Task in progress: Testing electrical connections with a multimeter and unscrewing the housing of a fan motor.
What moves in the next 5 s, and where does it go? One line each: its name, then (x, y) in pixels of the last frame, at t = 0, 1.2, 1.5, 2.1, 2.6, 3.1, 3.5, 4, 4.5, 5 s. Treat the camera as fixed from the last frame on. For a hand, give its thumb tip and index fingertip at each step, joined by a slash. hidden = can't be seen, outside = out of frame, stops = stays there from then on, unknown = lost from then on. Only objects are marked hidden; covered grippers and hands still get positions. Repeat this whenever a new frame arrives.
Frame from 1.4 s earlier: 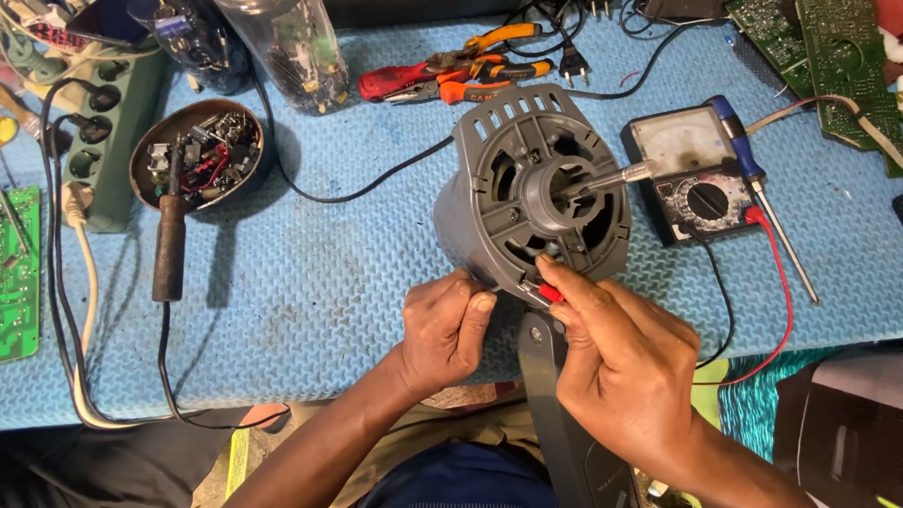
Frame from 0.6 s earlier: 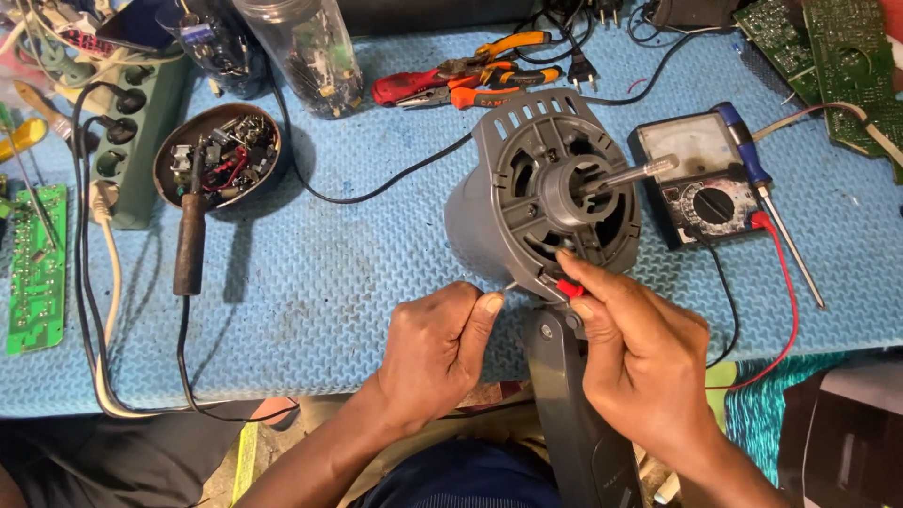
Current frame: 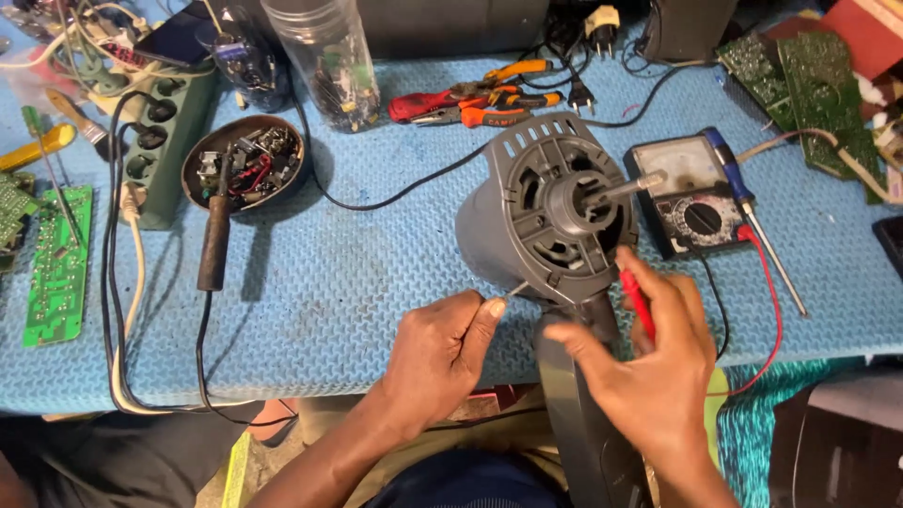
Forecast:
grey fan motor with stand arm: (559, 226) (522, 213) (528, 213) (498, 201) (509, 218) (492, 229) (490, 211) (471, 207) (471, 200) (450, 209)
red multimeter probe: (636, 301) (618, 263) (624, 265) (660, 331) (684, 375) (725, 301) (731, 279) (780, 205) (650, 229) (492, 259)
small dark-handled screwdriver: (512, 292) (385, 244) (394, 201) (391, 197) (386, 216) (362, 258) (360, 258) (352, 256) (353, 238) (329, 252)
left hand: (496, 307)/(461, 343) (444, 251)/(407, 206) (445, 201)/(412, 136) (422, 154)/(423, 135) (419, 171)/(416, 155) (392, 217)/(384, 198) (393, 220)/(385, 193) (385, 220)/(381, 189) (437, 261)/(376, 178) (375, 253)/(368, 202)
right hand: (556, 321)/(625, 249) (562, 298)/(579, 179) (558, 306)/(575, 180) unknown

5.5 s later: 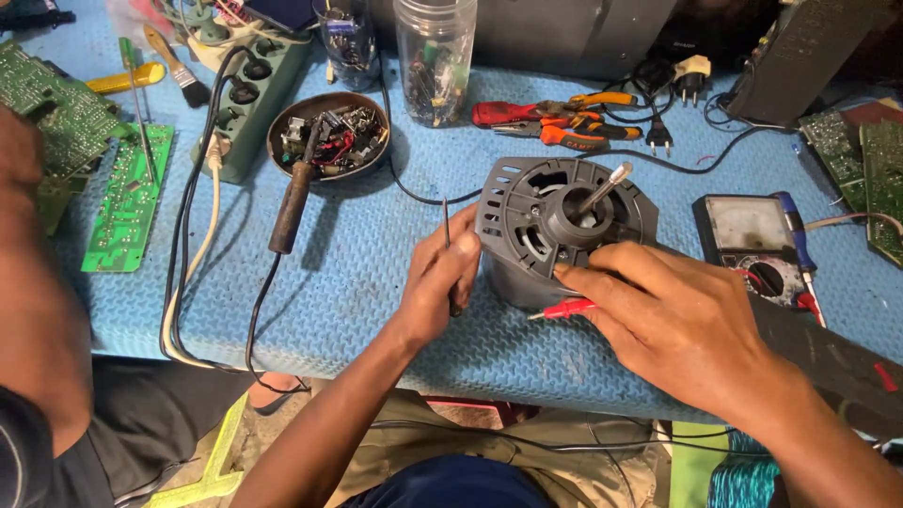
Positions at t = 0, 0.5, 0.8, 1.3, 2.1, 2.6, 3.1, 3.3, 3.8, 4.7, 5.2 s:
grey fan motor with stand arm: (569, 229) (573, 241) (564, 236) (550, 239) (541, 239) (524, 234) (548, 239) stops
red multimeter probe: (569, 308) (598, 345) (599, 298) (554, 281) (547, 273) (543, 267) (561, 274) (553, 276) (532, 280) stops
small dark-handled screwdriver: (450, 261) (452, 276) (435, 274) (431, 263) (436, 255) (437, 246) (436, 250) (437, 250) (410, 253) (479, 295) (493, 306)
left hand: (473, 235)/(501, 202) (493, 266)/(504, 224) (469, 272)/(486, 225) (504, 297)/(475, 209) (508, 296)/(483, 189) (508, 296)/(487, 189) (508, 296)/(487, 195) (510, 296)/(489, 195) (444, 275)/(424, 206) (484, 305)/(473, 304) (487, 313)/(481, 319)
right hand: (586, 287)/(566, 274) (607, 309)/(579, 291) (594, 339)/(588, 268) (624, 286)/(558, 251) (577, 282)/(536, 256) (568, 264)/(559, 276) (590, 282)/(534, 264) (594, 299)/(536, 263) (583, 292)/(537, 265) (590, 275)/(536, 266) (585, 267)/(532, 263)

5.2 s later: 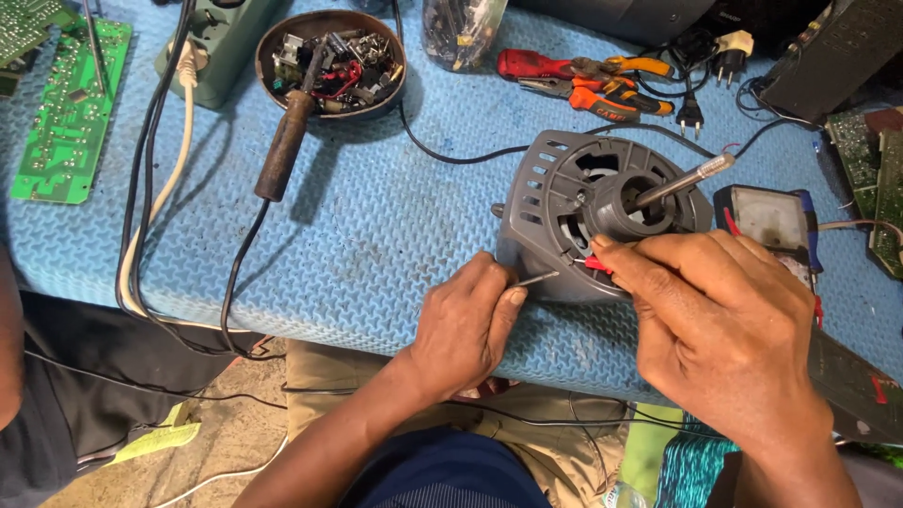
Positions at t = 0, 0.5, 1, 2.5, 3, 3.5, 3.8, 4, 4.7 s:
grey fan motor with stand arm: (607, 214) (607, 214) (607, 214) (629, 229) (631, 233) (627, 235) (621, 233) (620, 225) (636, 240)
red multimeter probe: (597, 264) (605, 261) (692, 228) hidden hidden hidden hidden hidden hidden
small dark-handled screwdriver: (522, 284) (519, 289) (502, 280) (581, 356) (572, 334) (567, 317) (566, 310) (569, 301) (566, 323)
left hand: (518, 291)/(505, 295) (507, 299)/(503, 310) (493, 298)/(514, 297) (543, 279)/(547, 124) (556, 280)/(598, 103) (560, 287)/(605, 139) (557, 289)/(589, 225) (562, 286)/(597, 199) (561, 308)/(625, 151)
right hand: (656, 254)/(596, 243) (684, 257)/(612, 245) (762, 226)/(687, 212) (571, 374)/(581, 332) (570, 360)/(585, 331) (563, 352)/(575, 327) (560, 340)/(573, 323) (558, 332)/(574, 313) (555, 355)/(571, 334)

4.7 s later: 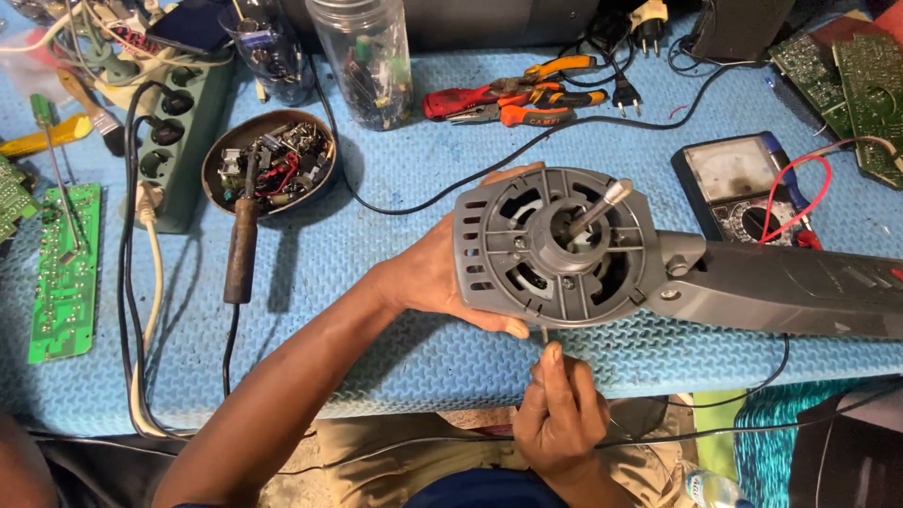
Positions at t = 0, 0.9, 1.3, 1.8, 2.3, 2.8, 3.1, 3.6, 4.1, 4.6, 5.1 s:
grey fan motor with stand arm: (564, 251) (578, 270) (581, 269) (572, 261) (575, 255) (565, 246) (562, 254) (570, 257) (581, 269) (575, 286) (565, 289)
small dark-handled screwdriver: (546, 339) (552, 350) (551, 343) (577, 334) (580, 330) (574, 320) (569, 330) (570, 342) (581, 389) (556, 389) (541, 384)
left hand: (514, 336)/(526, 172) (535, 358)/(525, 183) (549, 349)/(526, 189) (549, 334)/(521, 182) (571, 332)/(571, 260) (563, 324)/(561, 259) (561, 333)/(561, 267) (561, 342)/(562, 257) (544, 360)/(535, 203) (528, 369)/(541, 205) (522, 380)/(471, 237)
right hand: (546, 374)/(551, 350) (548, 388)/(556, 363) (545, 384)/(563, 361) (585, 377)/(590, 352) (585, 367)/(589, 344) (568, 358)/(583, 331) (565, 365)/(581, 335) (563, 373)/(588, 349) (564, 384)/(604, 348) (537, 385)/(568, 376) (522, 389)/(551, 379)

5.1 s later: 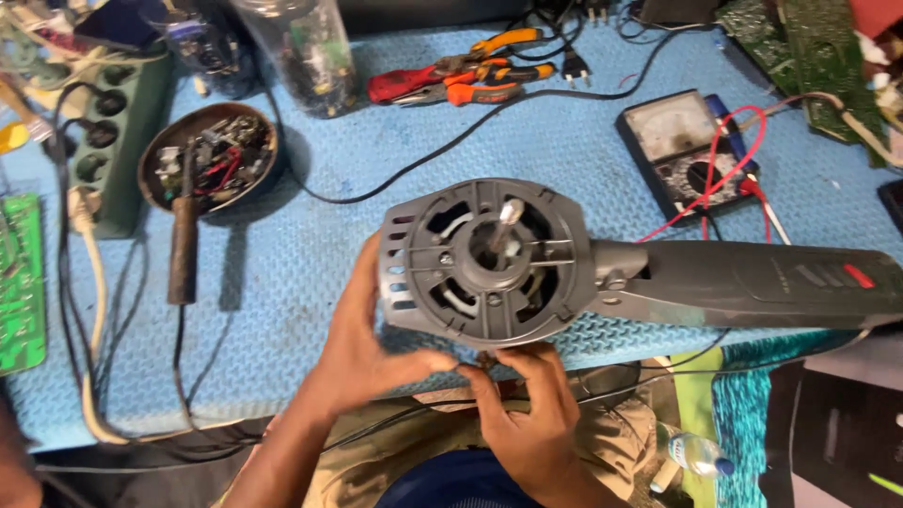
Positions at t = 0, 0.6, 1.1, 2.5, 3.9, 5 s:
red multimeter probe: hidden hidden hidden (518, 319) (495, 318) (470, 317)
left hand: (451, 358)/(403, 220) (499, 370)/(475, 360) (493, 376)/(473, 368) (484, 374)/(475, 364) stops
right hand: (469, 368)/(496, 356) (688, 188)/(682, 171) (620, 227)/(613, 238) (559, 317)/(493, 310) (515, 350)/(472, 312) (541, 322)/(483, 305)

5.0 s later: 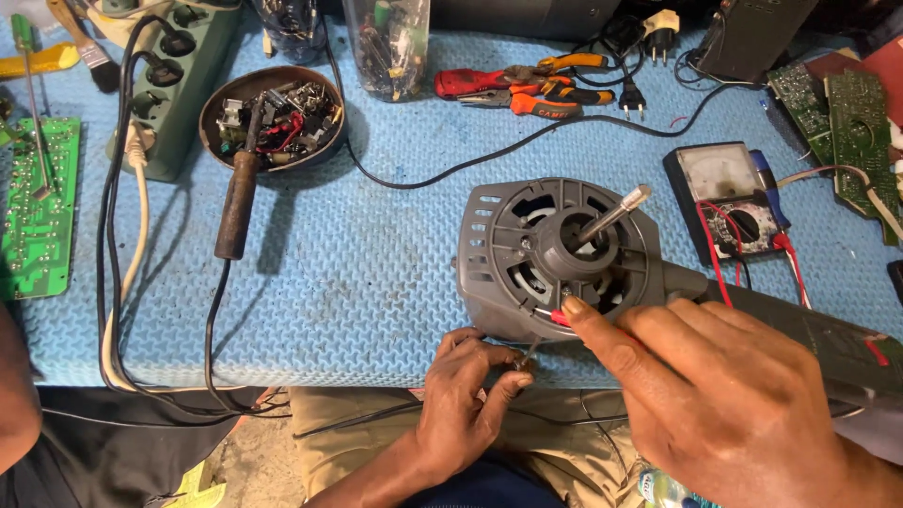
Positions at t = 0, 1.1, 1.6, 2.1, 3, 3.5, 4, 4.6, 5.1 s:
small dark-handled screwdriver: (522, 363) (524, 363) (524, 365) (523, 362) (519, 365) (515, 377) (505, 396) (502, 360) (510, 354)
left hand: (525, 376)/(515, 367) (525, 375)/(517, 364) (525, 377)/(516, 364) (525, 380)/(518, 363) (522, 378)/(513, 368) (519, 392)/(518, 377) (502, 415)/(501, 396) (498, 369)/(499, 360) (505, 368)/(507, 361)
right hand: (638, 332)/(573, 308) (563, 336)/(563, 316) (582, 326)/(562, 305) (570, 346)/(570, 327) (609, 353)/(571, 324) (613, 351)/(572, 326) (610, 330)/(577, 318) (607, 336)/(577, 329) (603, 334)/(581, 326)

